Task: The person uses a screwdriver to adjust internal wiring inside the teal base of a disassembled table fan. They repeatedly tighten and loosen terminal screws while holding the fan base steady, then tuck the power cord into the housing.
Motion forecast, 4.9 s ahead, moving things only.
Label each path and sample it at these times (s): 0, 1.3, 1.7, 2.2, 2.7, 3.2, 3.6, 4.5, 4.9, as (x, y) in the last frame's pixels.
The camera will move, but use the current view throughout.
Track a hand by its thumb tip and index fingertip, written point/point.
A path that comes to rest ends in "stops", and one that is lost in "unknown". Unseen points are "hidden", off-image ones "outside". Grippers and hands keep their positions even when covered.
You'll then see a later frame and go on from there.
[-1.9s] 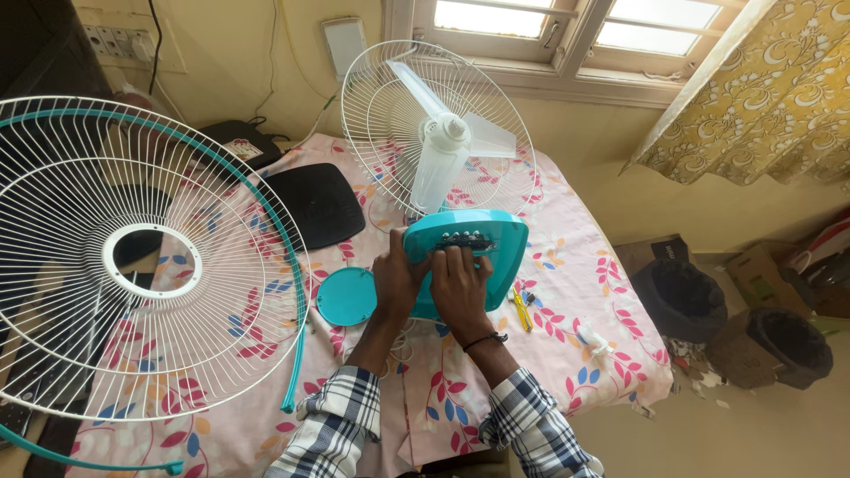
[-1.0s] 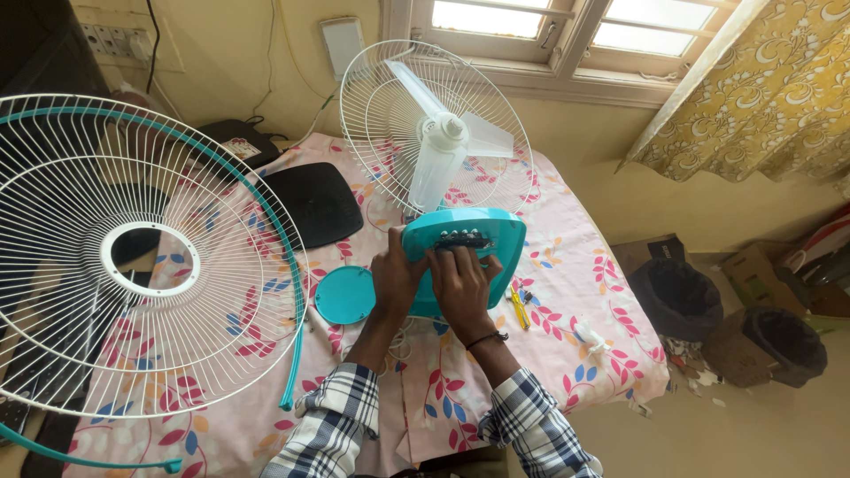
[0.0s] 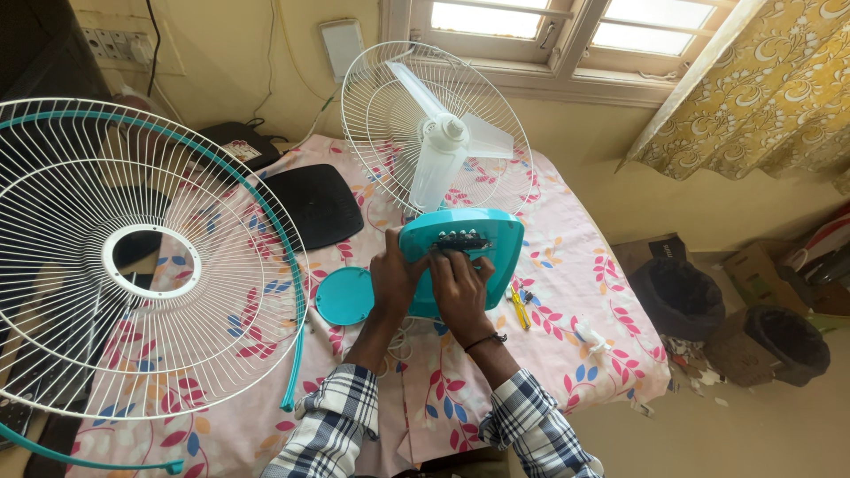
yellow-handled screwdriver: (518, 307) (518, 307) (518, 307) (518, 307) (519, 304) (548, 293) (441, 290) (443, 281) (443, 280)
right hand: (433, 262)/(433, 253) (433, 252)/(439, 263) (426, 254)/(443, 259) (520, 283)/(531, 278) (510, 314)/(522, 306) (537, 315)/(550, 302) (448, 307)/(451, 286) (450, 304)/(450, 282) (444, 303)/(446, 280)

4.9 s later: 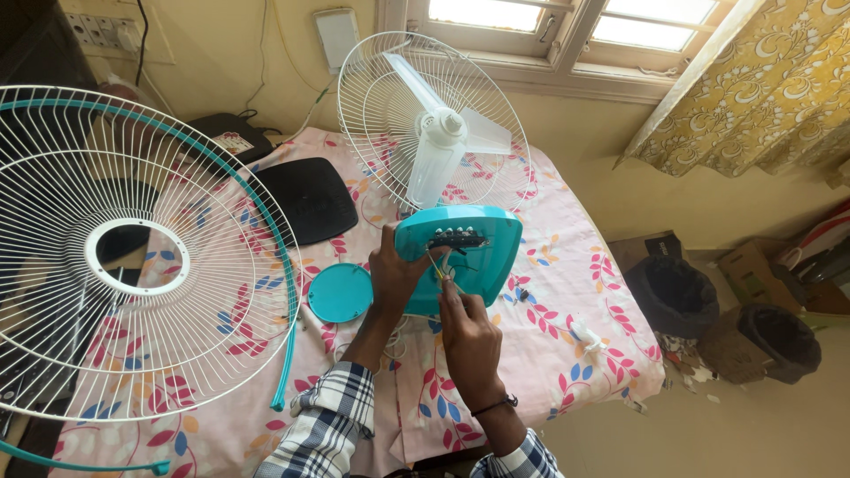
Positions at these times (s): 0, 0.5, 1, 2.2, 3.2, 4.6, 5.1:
right hand: (442, 300)/(445, 276) (438, 289)/(446, 276) (444, 284)/(434, 278) (444, 290)/(444, 267) (440, 283)/(443, 276) (448, 288)/(450, 270) (446, 271)/(441, 267)

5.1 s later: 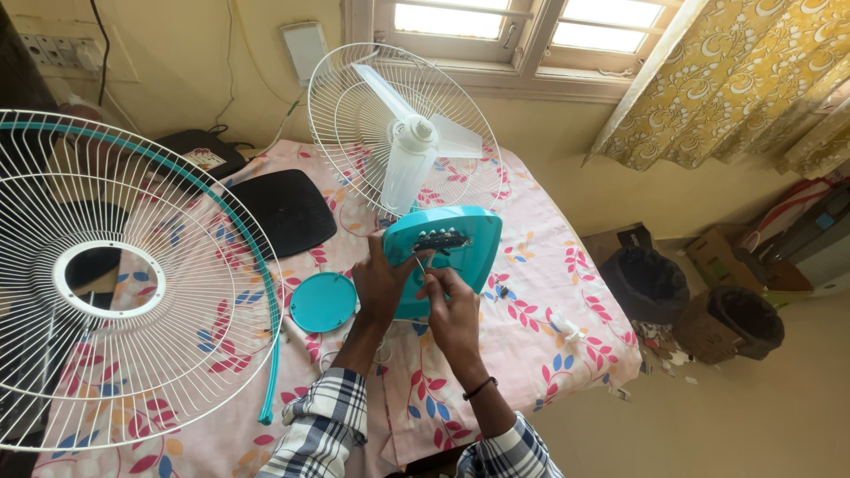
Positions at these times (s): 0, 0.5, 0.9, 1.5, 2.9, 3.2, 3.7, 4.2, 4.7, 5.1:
left hand: (428, 252)/(389, 239) (431, 253)/(392, 241) (430, 252)/(391, 239) (431, 254)/(394, 241) (442, 251)/(412, 203) (432, 251)/(405, 217) (423, 251)/(394, 228) stops
right hand: (429, 274)/(424, 271) (425, 286)/(431, 280) (426, 289)/(431, 280) (438, 280)/(429, 284) (439, 280)/(440, 265) (430, 284)/(430, 267) (423, 291)/(419, 269) (422, 281)/(419, 269) (437, 273)/(423, 279) (426, 285)/(428, 275)

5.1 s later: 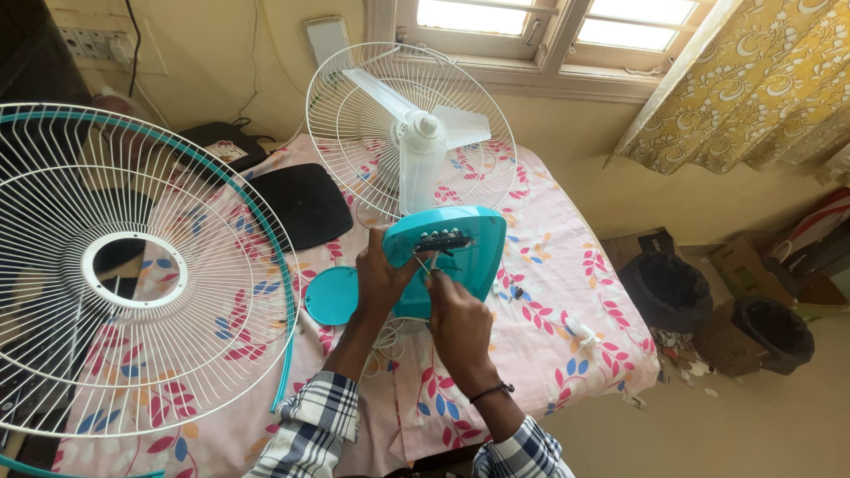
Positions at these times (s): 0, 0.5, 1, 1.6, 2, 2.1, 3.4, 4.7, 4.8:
right hand: (431, 285)/(434, 275) (425, 288)/(425, 270) (439, 282)/(428, 288) (428, 289)/(430, 285) (436, 302)/(432, 277) (427, 284)/(432, 282) (429, 284)/(434, 277) (441, 278)/(431, 285) (441, 277)/(436, 291)

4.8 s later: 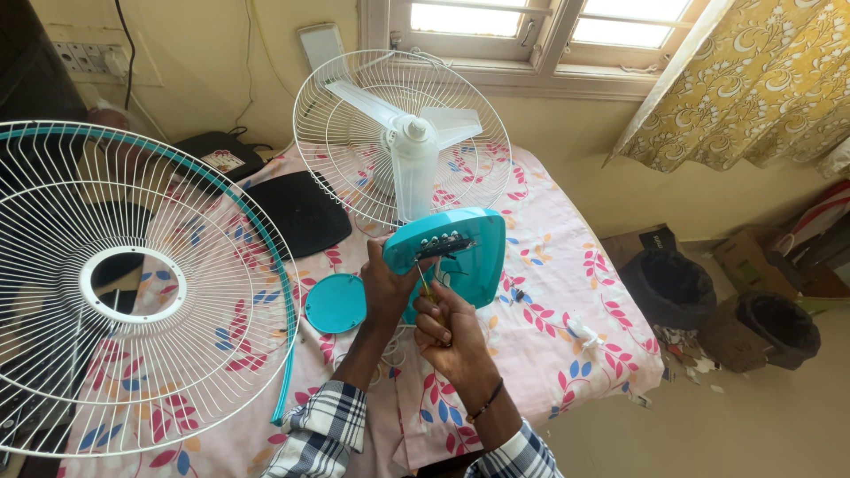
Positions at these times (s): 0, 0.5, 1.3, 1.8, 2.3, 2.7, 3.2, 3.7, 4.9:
yellow-handled screwdriver: (428, 288) (428, 277) (427, 285) (431, 284) (462, 300) (427, 286) (424, 284) (423, 276) (421, 286)
left hand: (433, 257)/(396, 239) (436, 258)/(400, 241) (433, 257)/(398, 244) (432, 258)/(398, 242) (431, 259)/(389, 240) (429, 257)/(380, 228) (430, 257)/(389, 238) (433, 257)/(393, 226) (419, 257)/(390, 241)
right hand: (437, 283)/(433, 297) (430, 297)/(438, 283) (443, 288)/(421, 286) (428, 290)/(431, 282) (450, 302)/(459, 281) (433, 303)/(432, 277) (430, 301)/(428, 277) (438, 304)/(432, 272) (435, 282)/(412, 284)

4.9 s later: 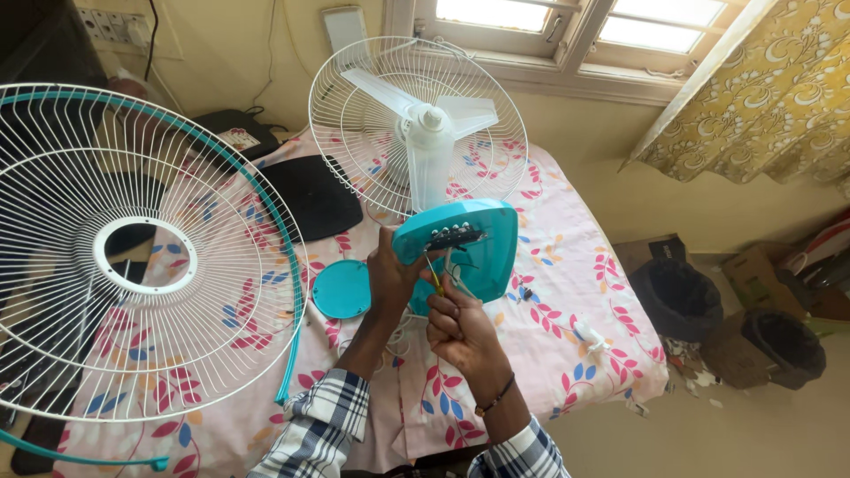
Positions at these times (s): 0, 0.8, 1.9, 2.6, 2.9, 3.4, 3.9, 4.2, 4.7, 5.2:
left hand: (436, 250)/(407, 232) (421, 242)/(416, 214) (442, 240)/(440, 219) (440, 239)/(440, 220) (440, 239)/(440, 218) (442, 238)/(438, 218) (434, 226)/(435, 213) (431, 222)/(435, 212) (435, 226)/(436, 217) (422, 231)/(435, 215)
right hand: (450, 276)/(427, 277) (445, 293)/(437, 266) (446, 296)/(446, 268) (444, 294)/(444, 272) (443, 295)/(443, 272) (450, 300)/(443, 264) (434, 277)/(421, 267) (450, 275)/(423, 266) (442, 288)/(439, 282) (441, 285)/(439, 268)

